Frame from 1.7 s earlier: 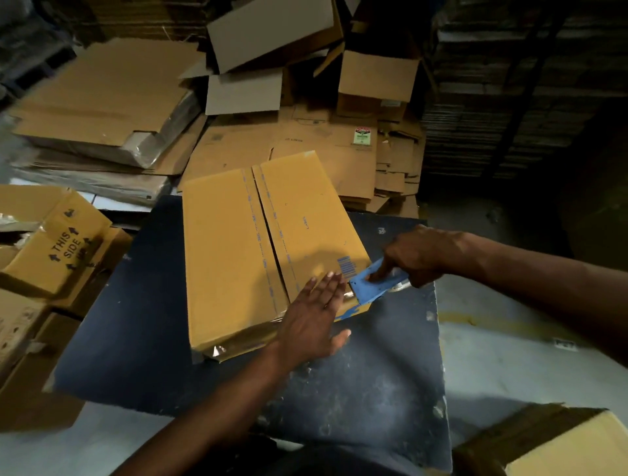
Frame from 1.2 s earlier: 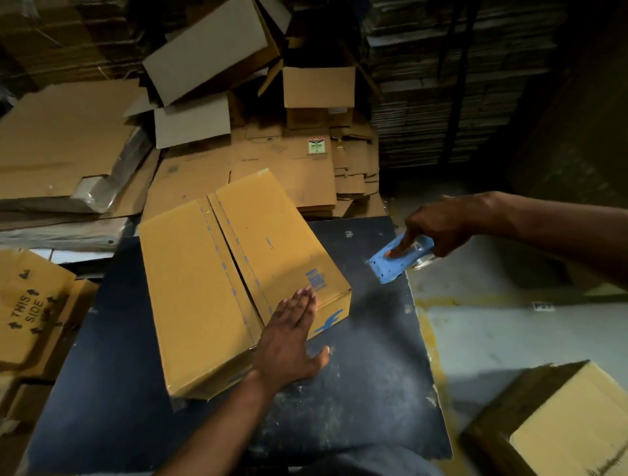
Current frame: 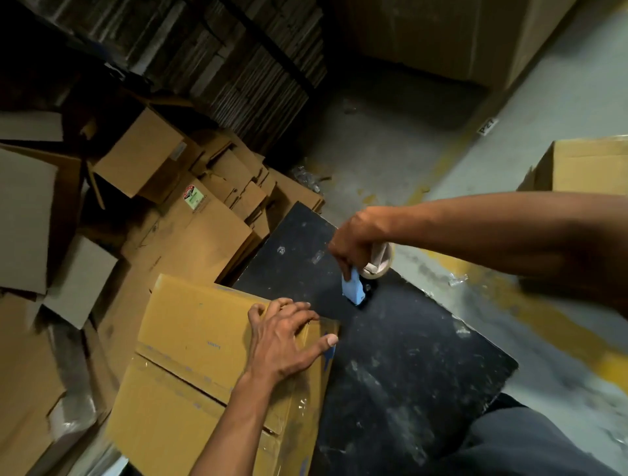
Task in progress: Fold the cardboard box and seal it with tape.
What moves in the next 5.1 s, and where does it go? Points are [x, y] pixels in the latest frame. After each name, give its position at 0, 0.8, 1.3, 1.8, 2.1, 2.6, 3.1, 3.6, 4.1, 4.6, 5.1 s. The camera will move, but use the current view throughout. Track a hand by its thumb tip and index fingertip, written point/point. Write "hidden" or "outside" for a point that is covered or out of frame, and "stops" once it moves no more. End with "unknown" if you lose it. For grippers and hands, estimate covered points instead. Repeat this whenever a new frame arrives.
brown cardboard box with blue logo: [218, 388] [224, 379] [222, 396] [218, 402] [226, 390] [228, 390] [223, 391] [183, 426] [170, 439] stops
blue tape dispenser with clear tape roll: [365, 270] [370, 292] [370, 284] stops
left hand: [333, 333]/[316, 319] [338, 336]/[325, 312] [297, 300]/[303, 309] [296, 304]/[297, 313] [296, 306]/[299, 314] [296, 309]/[298, 310] [297, 307]/[297, 319] [256, 332]/[260, 348] [226, 370]/[226, 347] [207, 422]/[210, 392] outside
right hand: [361, 266]/[348, 274] [359, 280]/[344, 287] [353, 323]/[323, 305] [322, 378]/[317, 333] [320, 373]/[317, 322] [297, 324]/[301, 303] [319, 324]/[316, 311] [271, 373]/[272, 340] [258, 394]/[259, 336] [242, 431]/[230, 377] [229, 474]/[211, 410]

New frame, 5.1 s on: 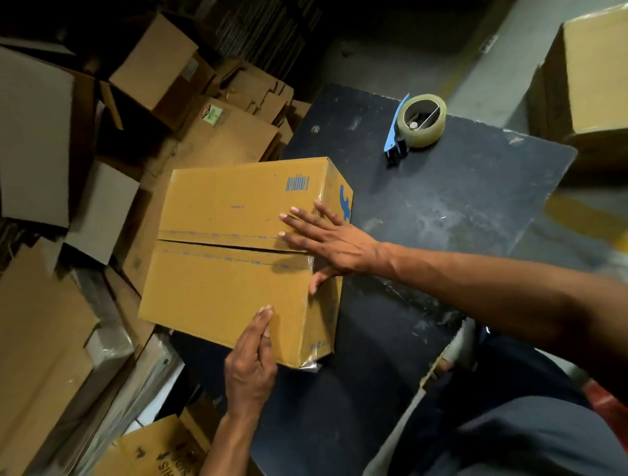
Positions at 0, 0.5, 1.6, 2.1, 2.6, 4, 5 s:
brown cardboard box with blue logo: [247, 255] [247, 254] [246, 253] [246, 256] [243, 254] [242, 299] [234, 259]
left hand: [267, 333]/[266, 311] [299, 372]/[280, 337] [313, 363]/[287, 337] [304, 375]/[279, 337] [303, 368]/[279, 337] [189, 315]/[155, 321] [212, 357]/[194, 327]
right hand: [307, 288]/[282, 229] [313, 341]/[277, 287] [317, 359]/[285, 306] [309, 356]/[285, 305] [309, 357]/[283, 309] [283, 352]/[301, 320] [293, 302]/[331, 285]

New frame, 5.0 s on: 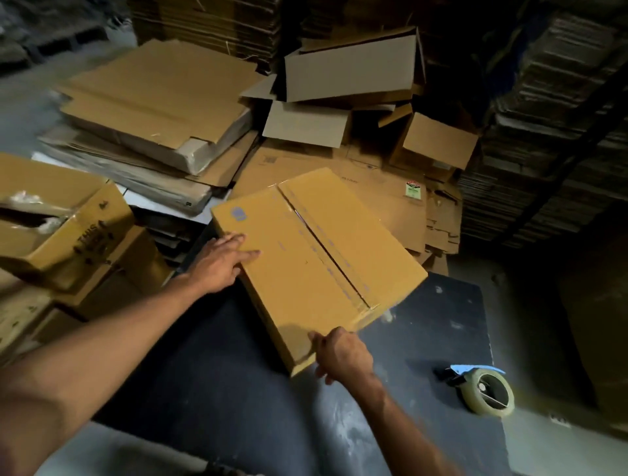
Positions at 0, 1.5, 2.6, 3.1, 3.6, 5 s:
brown cardboard box with blue logo: [316, 257] [331, 294] stops
blue tape dispenser with clear tape roll: [481, 389] [484, 393] [347, 398] [337, 374] [333, 375] [319, 377]
left hand: [238, 269]/[259, 247] [399, 389]/[384, 326] [309, 382]/[312, 376] [210, 364]/[201, 357] [217, 355]/[204, 349] [266, 372]/[279, 352]
right hand: [311, 331]/[327, 357] [482, 382]/[474, 365] [347, 420]/[352, 364] [346, 381]/[337, 343] [346, 379]/[340, 347] [342, 375]/[300, 353]

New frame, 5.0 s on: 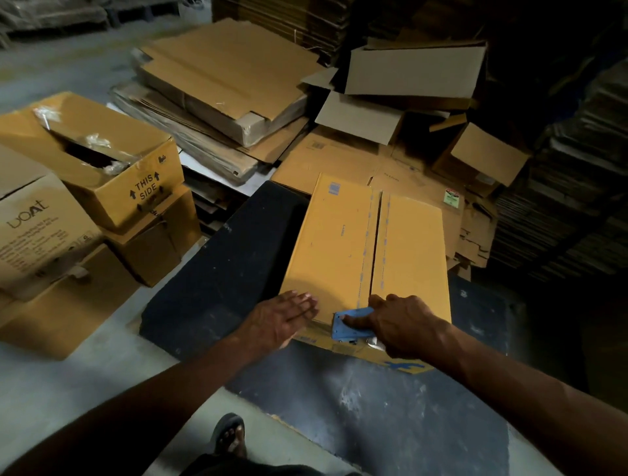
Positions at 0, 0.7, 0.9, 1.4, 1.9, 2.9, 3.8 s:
brown cardboard box with blue logo: [371, 267] [378, 267] [379, 269] [384, 271] [400, 277] [461, 295] [481, 313]
blue tape dispenser with clear tape roll: [355, 327] [427, 349] [449, 359] [455, 362] [524, 382] [478, 391] [501, 408]
left hand: [300, 322]/[315, 306] [301, 317]/[316, 304] [297, 319]/[316, 307] [387, 373]/[410, 337] [370, 356]/[407, 338] [448, 386]/[442, 350] [460, 399]/[440, 366]
right hand: [374, 333]/[338, 306] [445, 359]/[406, 331] [465, 365]/[425, 337] [473, 366]/[437, 344] [532, 389]/[494, 356] [473, 389]/[466, 377] [492, 395]/[483, 377]

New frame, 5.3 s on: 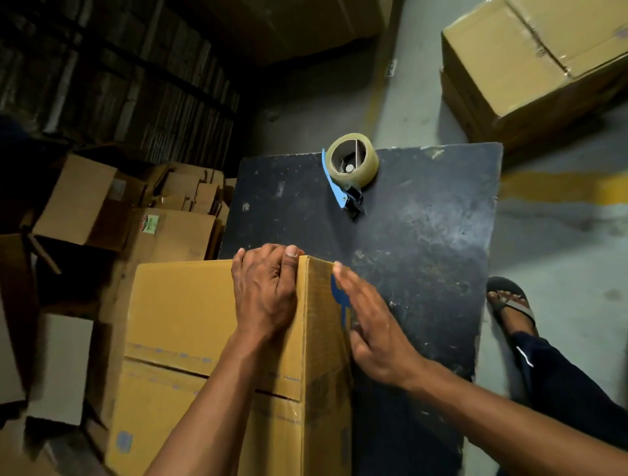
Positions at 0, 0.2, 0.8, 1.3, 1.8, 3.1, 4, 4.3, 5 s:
brown cardboard box with blue logo: [231, 378] [231, 373] [231, 367] [230, 379] [230, 377] [214, 400] [217, 418] [220, 414] [215, 401]
left hand: [287, 246]/[300, 259] [286, 246]/[300, 258] [281, 247]/[294, 259] [282, 245]/[298, 254] [277, 246]/[293, 252] outside/[242, 475] outside outside outside
right hand: [358, 325]/[341, 266] [333, 317]/[324, 250] [298, 257]/[297, 254] [322, 263]/[314, 245] [329, 291]/[328, 239] [308, 404]/[278, 333] outside/[263, 451] outside/[278, 459] outside/[279, 452]

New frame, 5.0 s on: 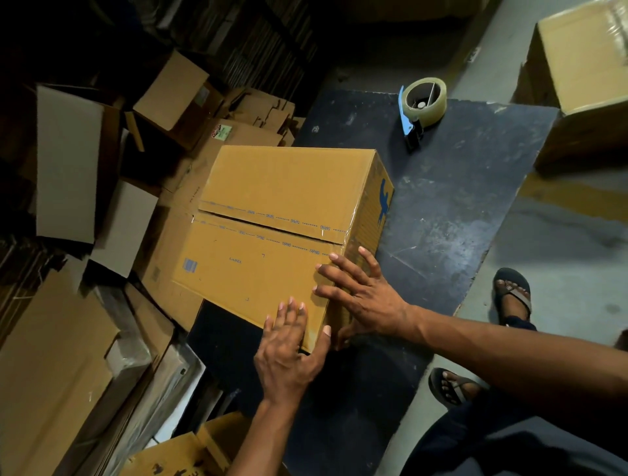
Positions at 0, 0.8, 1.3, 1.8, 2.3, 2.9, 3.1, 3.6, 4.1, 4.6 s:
brown cardboard box with blue logo: [280, 234] [271, 242] [259, 236] [271, 227] [248, 173] outside outside outside outside outside
left hand: [326, 330]/[303, 308] [319, 355]/[299, 307] [245, 253]/[237, 256] [234, 266]/[212, 296] [189, 217]/[164, 234] outside outside outside outside outside
right hand: [335, 341]/[315, 281] [324, 339]/[319, 287] [278, 219]/[293, 215] [268, 175]/[273, 153] [254, 89]/[257, 81] outside outside outside outside outside

